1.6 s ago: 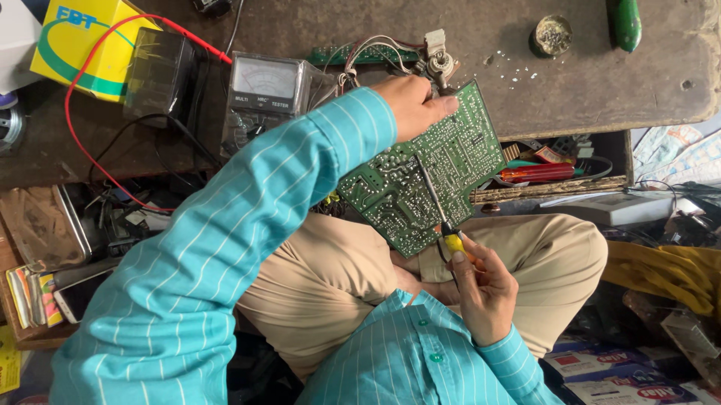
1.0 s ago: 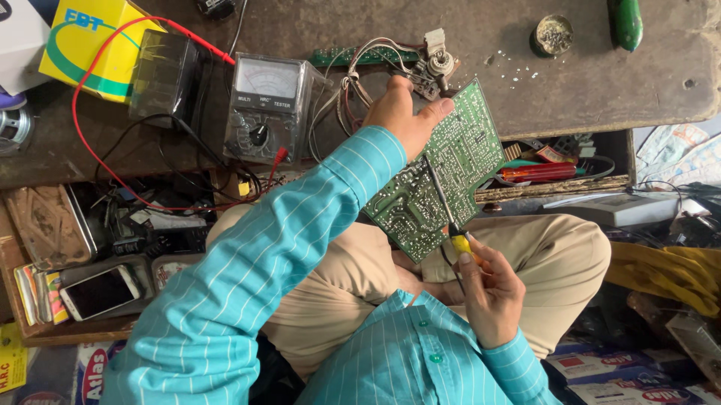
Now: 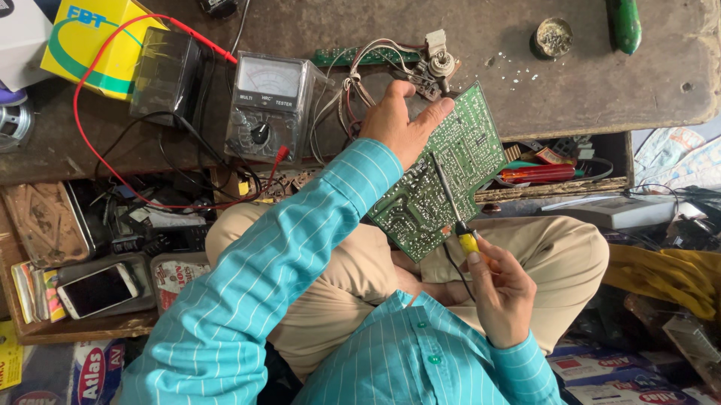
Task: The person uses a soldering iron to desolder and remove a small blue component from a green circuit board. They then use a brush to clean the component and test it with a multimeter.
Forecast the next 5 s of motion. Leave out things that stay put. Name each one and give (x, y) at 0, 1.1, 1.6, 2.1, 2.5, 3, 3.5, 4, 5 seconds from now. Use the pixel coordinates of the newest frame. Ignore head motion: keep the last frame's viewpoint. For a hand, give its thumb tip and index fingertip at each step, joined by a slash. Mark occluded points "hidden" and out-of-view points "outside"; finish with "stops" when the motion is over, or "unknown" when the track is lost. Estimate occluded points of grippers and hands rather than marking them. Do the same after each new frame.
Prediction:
yellow-handled soldering iron: (462, 230) (460, 229) (627, 227) (496, 233) (468, 237) (449, 238) (450, 238) (456, 240) (460, 241)
left hand: (449, 104)/(409, 90) (442, 99)/(422, 109) (444, 102)/(420, 105) (452, 109)/(436, 115) (453, 108)/(437, 116) (457, 110)/(442, 121) (414, 152)/(436, 144) (413, 150)/(435, 142) (424, 150)/(442, 137)
right hand: (474, 258)/(476, 238) (474, 259)/(474, 241) (618, 254)/(633, 239) (508, 264)/(514, 245) (480, 266)/(486, 247) (462, 265)/(455, 252) (463, 264)/(459, 249) (468, 269)/(470, 249) (472, 270)/(471, 249)

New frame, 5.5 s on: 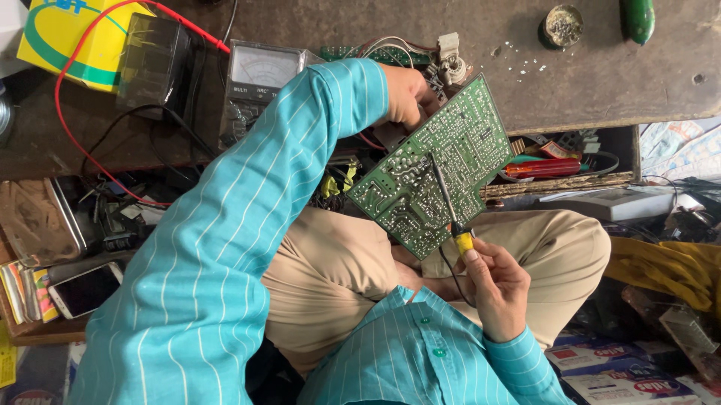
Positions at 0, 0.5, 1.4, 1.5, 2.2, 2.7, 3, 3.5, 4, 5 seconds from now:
yellow-handled soldering iron: (458, 230) (459, 229) (461, 228) (465, 229) (618, 88) (490, 213) (536, 226) (577, 248) (555, 237) (458, 228)
left hand: (421, 139)/(444, 132) (418, 136)/(438, 125) (408, 137)/(434, 115) (407, 135)/(434, 111) (412, 135)/(437, 114) (422, 139)/(439, 115) (409, 135)/(437, 115) (401, 134)/(434, 118) (398, 132)/(433, 117) (410, 136)/(433, 118)
right hand: (473, 255)/(467, 240) (474, 255)/(469, 240) (474, 257)/(473, 240) (482, 258)/(482, 241) (629, 108)/(637, 106) (506, 240)/(517, 220) (542, 255)/(555, 236) (580, 279)/(585, 269) (563, 271)/(579, 253) (471, 257)/(476, 236)

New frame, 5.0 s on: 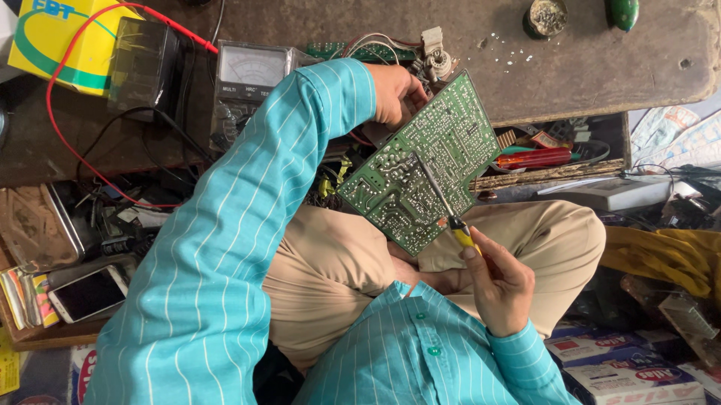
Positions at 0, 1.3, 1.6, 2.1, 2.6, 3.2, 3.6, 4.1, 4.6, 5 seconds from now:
left hand: (404, 133)/(427, 114) (435, 119)/(421, 97) (436, 115)/(419, 90) (433, 113)/(414, 83) (434, 112)/(414, 86) (434, 113)/(413, 88) (431, 106)/(415, 94) (431, 103)/(422, 92) (430, 103)/(414, 88) (431, 103)/(415, 85)

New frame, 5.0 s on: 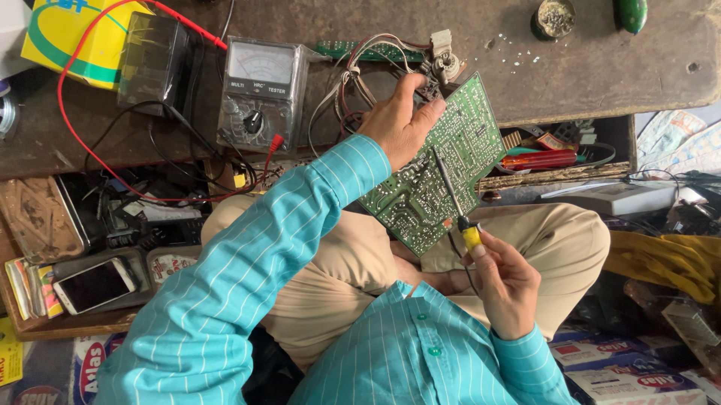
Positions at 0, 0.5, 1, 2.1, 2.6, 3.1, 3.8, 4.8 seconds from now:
yellow-handled soldering iron: (464, 224) (463, 223) (461, 224) (464, 222) (462, 223) (495, 215) (504, 233) (516, 245)
large green circuit board with wires: (436, 165) (433, 166) (431, 164) (433, 165) (431, 166) (430, 170) (442, 186) (444, 192)
left hand: (440, 103)/(425, 85) (438, 96)/(427, 104) (415, 139)/(438, 127) (416, 133)/(440, 126) (411, 125)/(436, 97) (411, 110)/(424, 78) (420, 119)/(411, 55) (415, 115)/(423, 78)
right hand: (480, 252)/(476, 233) (476, 247)/(470, 231) (475, 249)/(469, 232) (478, 250)/(473, 233) (478, 250)/(475, 232) (479, 238)/(473, 229) (494, 255)/(481, 246) (507, 266)/(487, 262)

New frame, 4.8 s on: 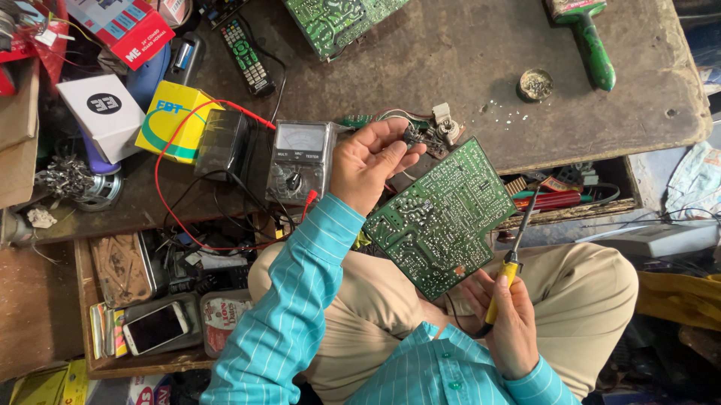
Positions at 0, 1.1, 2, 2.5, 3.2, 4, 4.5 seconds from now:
yellow-handled soldering iron: (511, 258) (508, 239) (467, 213) (458, 226) (615, 257) hidden hidden
large green circuit board with wires: (443, 217) (420, 181) (419, 143) (425, 138) (411, 128) (382, 171) (382, 171)
left hand: (401, 146)/(405, 122) (426, 241)/(425, 239) (413, 190)/(413, 186) (404, 180)/(403, 177) (394, 163)/(392, 161) (430, 245)/(438, 227) (433, 246)/(435, 227)
right hand: (506, 278)/(490, 277) (501, 260)/(483, 256) (460, 235)/(446, 229) (447, 251)/(443, 229) (600, 249)/(575, 251) (559, 229)/(570, 225) (541, 243)/(547, 231)

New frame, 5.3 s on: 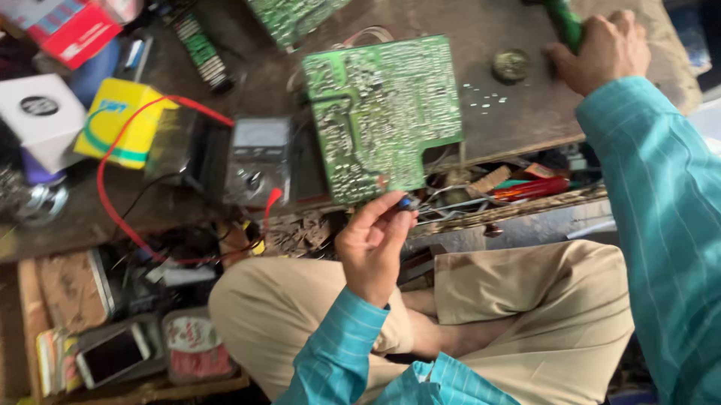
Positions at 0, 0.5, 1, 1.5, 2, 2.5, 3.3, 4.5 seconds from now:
small blue component: (407, 202) (391, 190) (429, 163) (417, 149) (408, 136) (409, 136) (410, 135) (401, 126)
green-handled paintbrush: (561, 13) (660, 67) (575, 170) (585, 138) (587, 133) (540, 149) (546, 195) (588, 103)
left hand: (405, 218)/(400, 195) (395, 205)/(386, 180) (428, 172)/(419, 132) (423, 160)/(387, 118) (411, 151)/(407, 127) (413, 157)/(411, 146) (400, 142)/(410, 120) (389, 133)/(400, 118)
right hand: (556, 49)/(592, 34) (669, 122)/(681, 119) (546, 168)/(551, 141) (583, 112)/(593, 105) (650, 133)/(614, 128) (571, 154)/(575, 142) (572, 237)/(558, 201) (611, 127)/(615, 104)

